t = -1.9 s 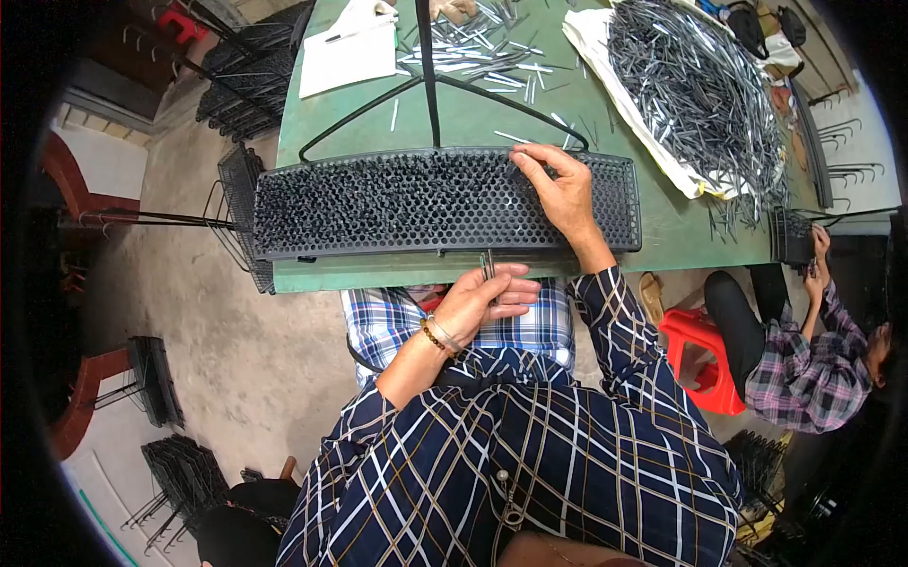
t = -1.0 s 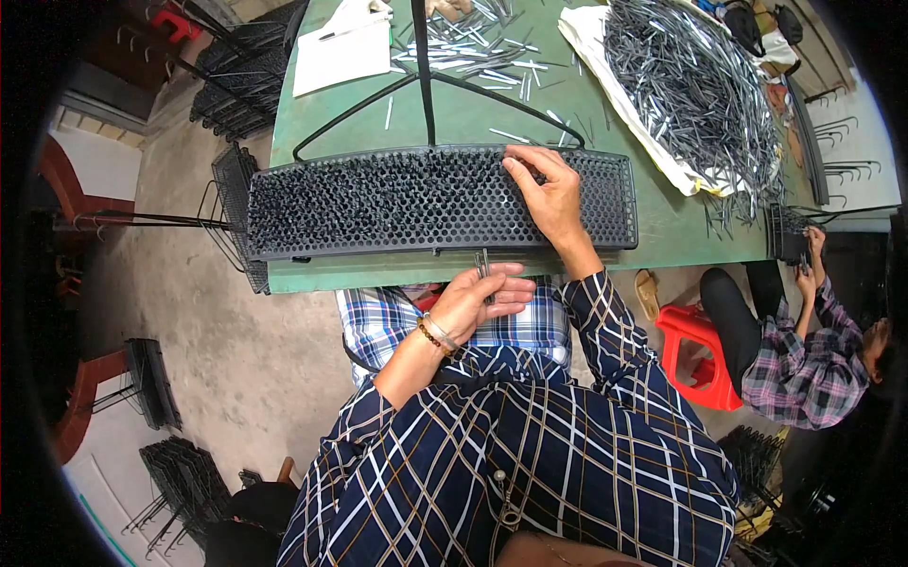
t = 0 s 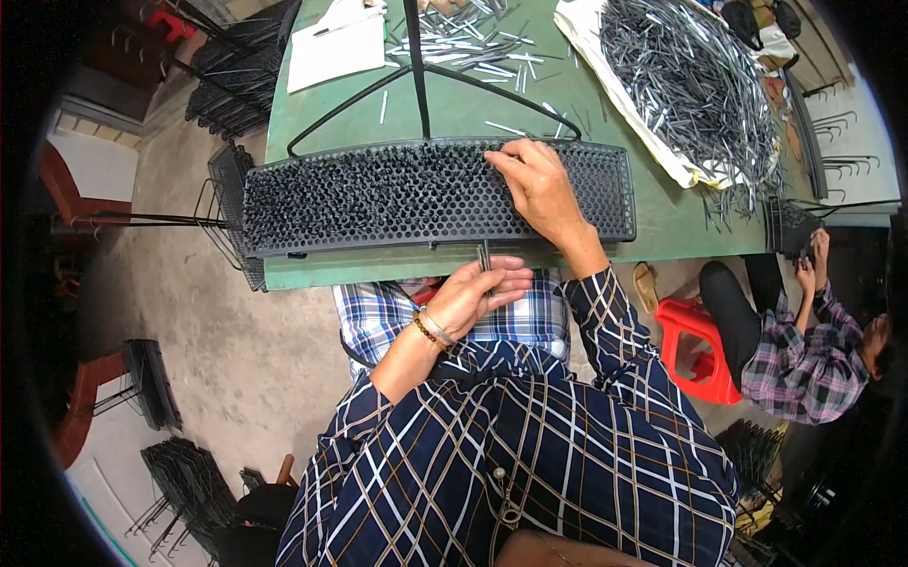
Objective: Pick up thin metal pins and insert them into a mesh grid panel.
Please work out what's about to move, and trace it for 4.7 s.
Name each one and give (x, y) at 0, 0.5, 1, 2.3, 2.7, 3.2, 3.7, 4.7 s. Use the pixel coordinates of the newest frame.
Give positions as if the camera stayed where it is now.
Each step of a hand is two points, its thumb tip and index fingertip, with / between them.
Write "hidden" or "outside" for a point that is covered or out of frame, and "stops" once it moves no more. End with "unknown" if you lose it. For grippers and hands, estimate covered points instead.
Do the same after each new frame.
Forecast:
small bunch of thin metal pins: (484, 258) (491, 255) (498, 246) (483, 223) (494, 234) (494, 242) (490, 236) (485, 241)
thin metal pin: hidden hidden hidden (504, 229) (504, 151) hidden hidden hidden
left hand: (502, 269)/(520, 263) (507, 262)/(525, 262) (503, 248)/(522, 255) (483, 238)/(499, 236) (495, 246)/(508, 245) stops
right hand: (508, 171)/(494, 156) (514, 164)/(501, 149) (503, 233)/(497, 230) (517, 203)/(507, 199) (514, 154)/(512, 143) (513, 158)/(512, 146) (509, 207)/(502, 201) (506, 225)/(501, 217)

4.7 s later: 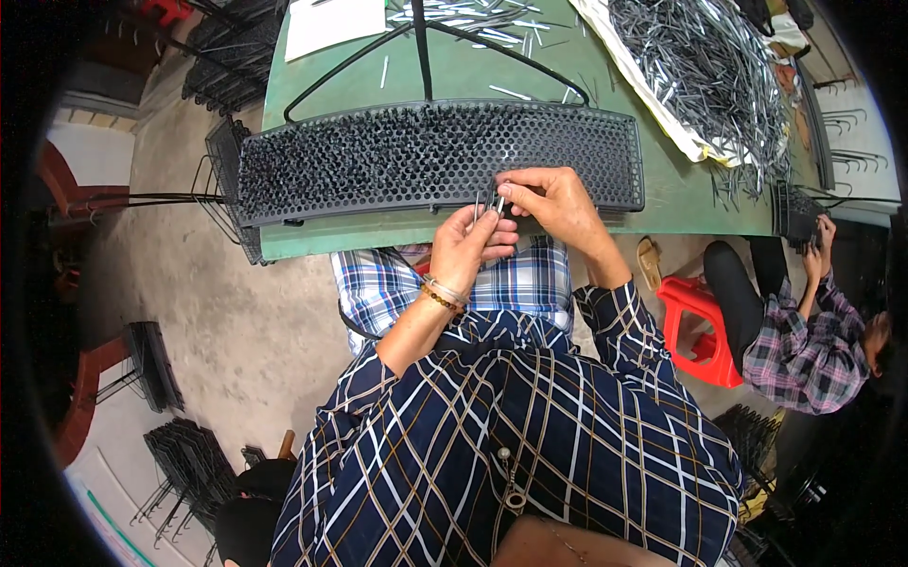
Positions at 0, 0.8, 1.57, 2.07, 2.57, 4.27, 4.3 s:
thin metal pin: (501, 204) (503, 123) hidden hidden hidden hidden hidden
right hand: (505, 190)/(500, 182) (517, 114)/(508, 105) (512, 121)/(507, 107) (511, 128)/(510, 115) (495, 188)/(495, 193) (485, 196)/(480, 190) (484, 198)/(478, 194)

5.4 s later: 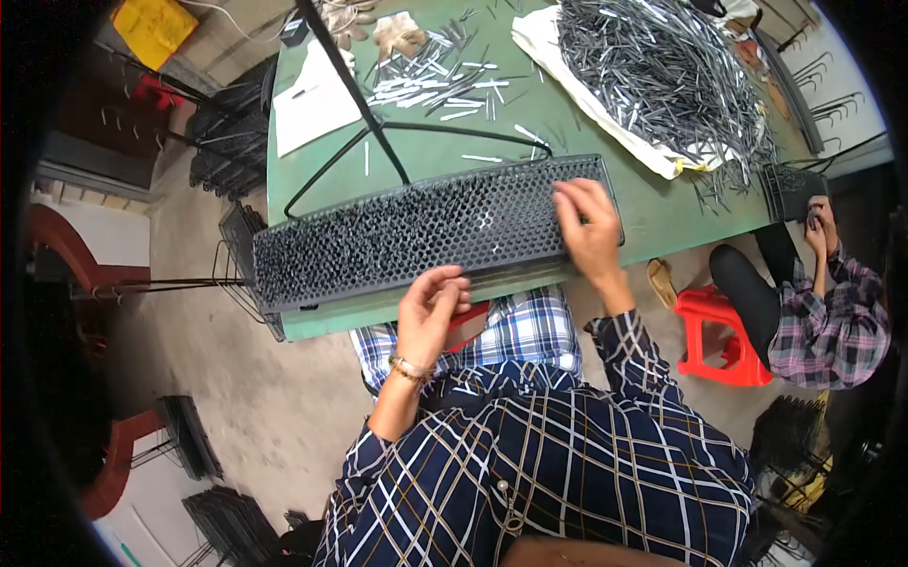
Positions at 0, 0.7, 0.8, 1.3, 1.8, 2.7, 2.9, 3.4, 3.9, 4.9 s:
large bundle of thin metal pins: (430, 84) (430, 84) (430, 84) (424, 84) (426, 88) (425, 81) (424, 74) (424, 84) (426, 102) (409, 102)
left hand: (454, 285)/(459, 270) (360, 109)/(349, 98) (366, 100)/(352, 95) (400, 87)/(389, 82) (386, 109)/(368, 107) (439, 104)/(388, 90) (435, 109)/(389, 93) (416, 102)/(400, 91) (411, 114)/(392, 123) (405, 79)/(417, 92)
right hand: (563, 198)/(562, 186) (490, 132)/(470, 84) (484, 139)/(456, 84) (452, 101)/(431, 82) (466, 94)/(455, 83) (440, 80)/(440, 75) (438, 45)/(458, 28) (440, 68)/(437, 60) (450, 102)/(468, 98) (396, 81)/(396, 89)

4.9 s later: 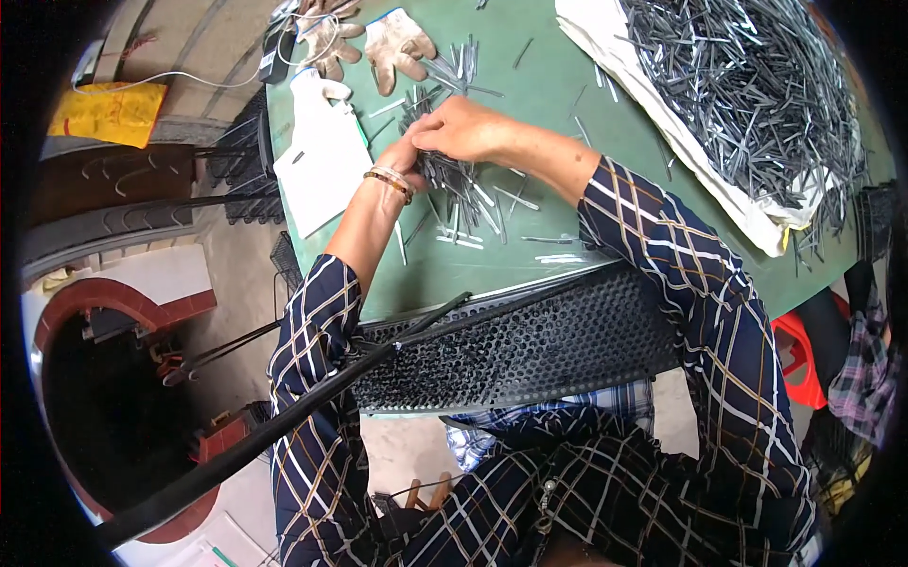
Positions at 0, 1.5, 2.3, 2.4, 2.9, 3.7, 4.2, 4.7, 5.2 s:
black mesh grid panel with hanger frame: (504, 350) (504, 350) (504, 350) (504, 350) (504, 350) (504, 350) (487, 331) (491, 269) (474, 288)
large bundle of thin metal pins: (438, 159) (380, 94) (406, 44) (410, 46) (430, 93) (260, 176) (405, 437) (490, 411) (525, 402)
left hand: (427, 109)/(448, 120) (392, 68)/(390, 69) (443, 35)/(436, 30) (440, 35)/(434, 30) (441, 72)/(457, 75) (262, 153)/(279, 148) (422, 450)/(424, 413) (505, 415)/(510, 396) (543, 406)/(546, 388)
right hand: (413, 143)/(417, 144) (491, 80)/(481, 97) (463, 26)/(430, 34) (472, 28)/(434, 34) outside/(441, 21) (503, 61)/(481, 67) (703, 293)/(702, 268) (693, 252)/(702, 228) (667, 283)/(678, 256)

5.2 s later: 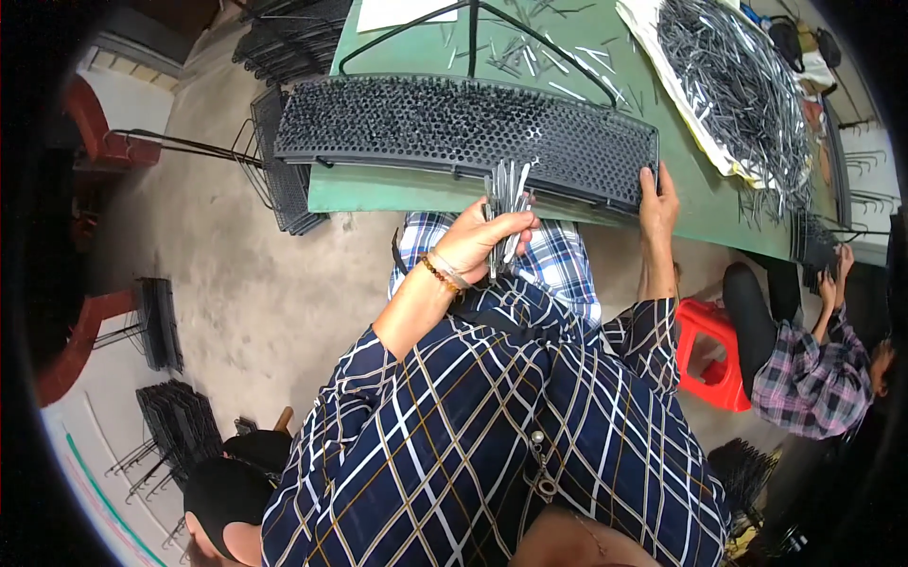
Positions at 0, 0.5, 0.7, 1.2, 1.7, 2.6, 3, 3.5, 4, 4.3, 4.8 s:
large bundle of thin metal pins: (506, 213) (534, 210) stops
a few thin metal pins: hidden (553, 187) (558, 188) (576, 102) hidden hidden hidden hidden hidden hidden hidden
a few thin metal pins: hidden hidden hidden hidden hidden hidden (566, 169) (582, 136) (578, 100) (578, 101) hidden
left hand: (530, 215)/(533, 205) (559, 217)/(558, 210) (555, 216)/(556, 214) (553, 210)/(557, 216) (551, 213)/(556, 216) (558, 220)/(555, 217) (556, 216)/(554, 218) (549, 211)/(549, 214) stops
right hand: (647, 170)/(655, 163) (564, 171)/(556, 168) (574, 166)/(565, 167) (584, 97)/(584, 93) (575, 98)/(577, 92) (553, 171)/(551, 174) (583, 144)/(575, 150) (600, 119)/(595, 119) (589, 98)/(591, 91) (589, 102)/(591, 94) (582, 107)/(583, 100)

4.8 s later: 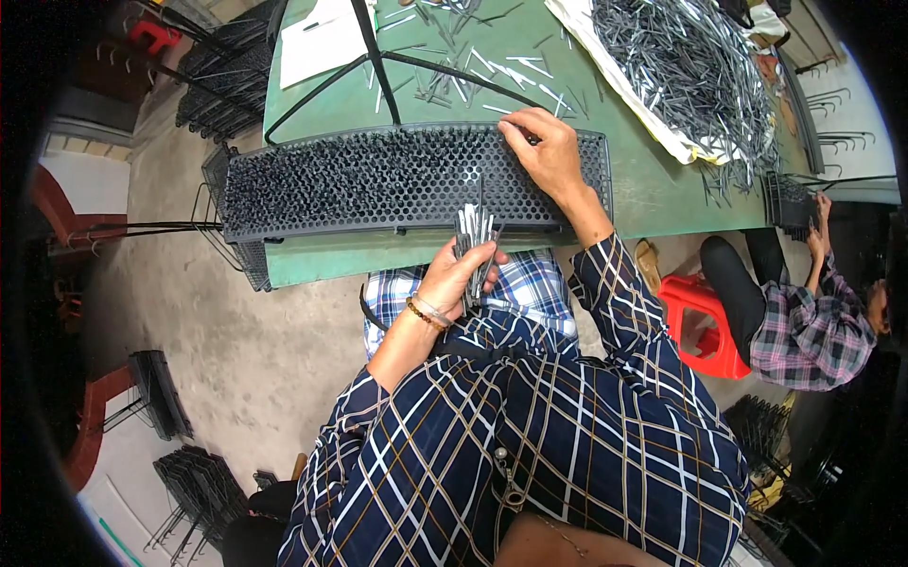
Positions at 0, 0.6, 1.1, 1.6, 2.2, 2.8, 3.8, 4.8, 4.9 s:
thin metal pin: (481, 190) (481, 190) (505, 150) (499, 125) hidden hidden hidden hidden hidden
a few thin metal pins: hidden hidden hidden hidden hidden (505, 209) (482, 201) (501, 135) (508, 129)
right hand: (508, 127)/(508, 118) (504, 188)/(483, 176) (528, 158)/(523, 150) (519, 130)/(519, 130) (497, 137)/(499, 130) (509, 179)/(508, 192) (484, 179)/(482, 188) (510, 120)/(506, 116) (515, 118)/(511, 113)

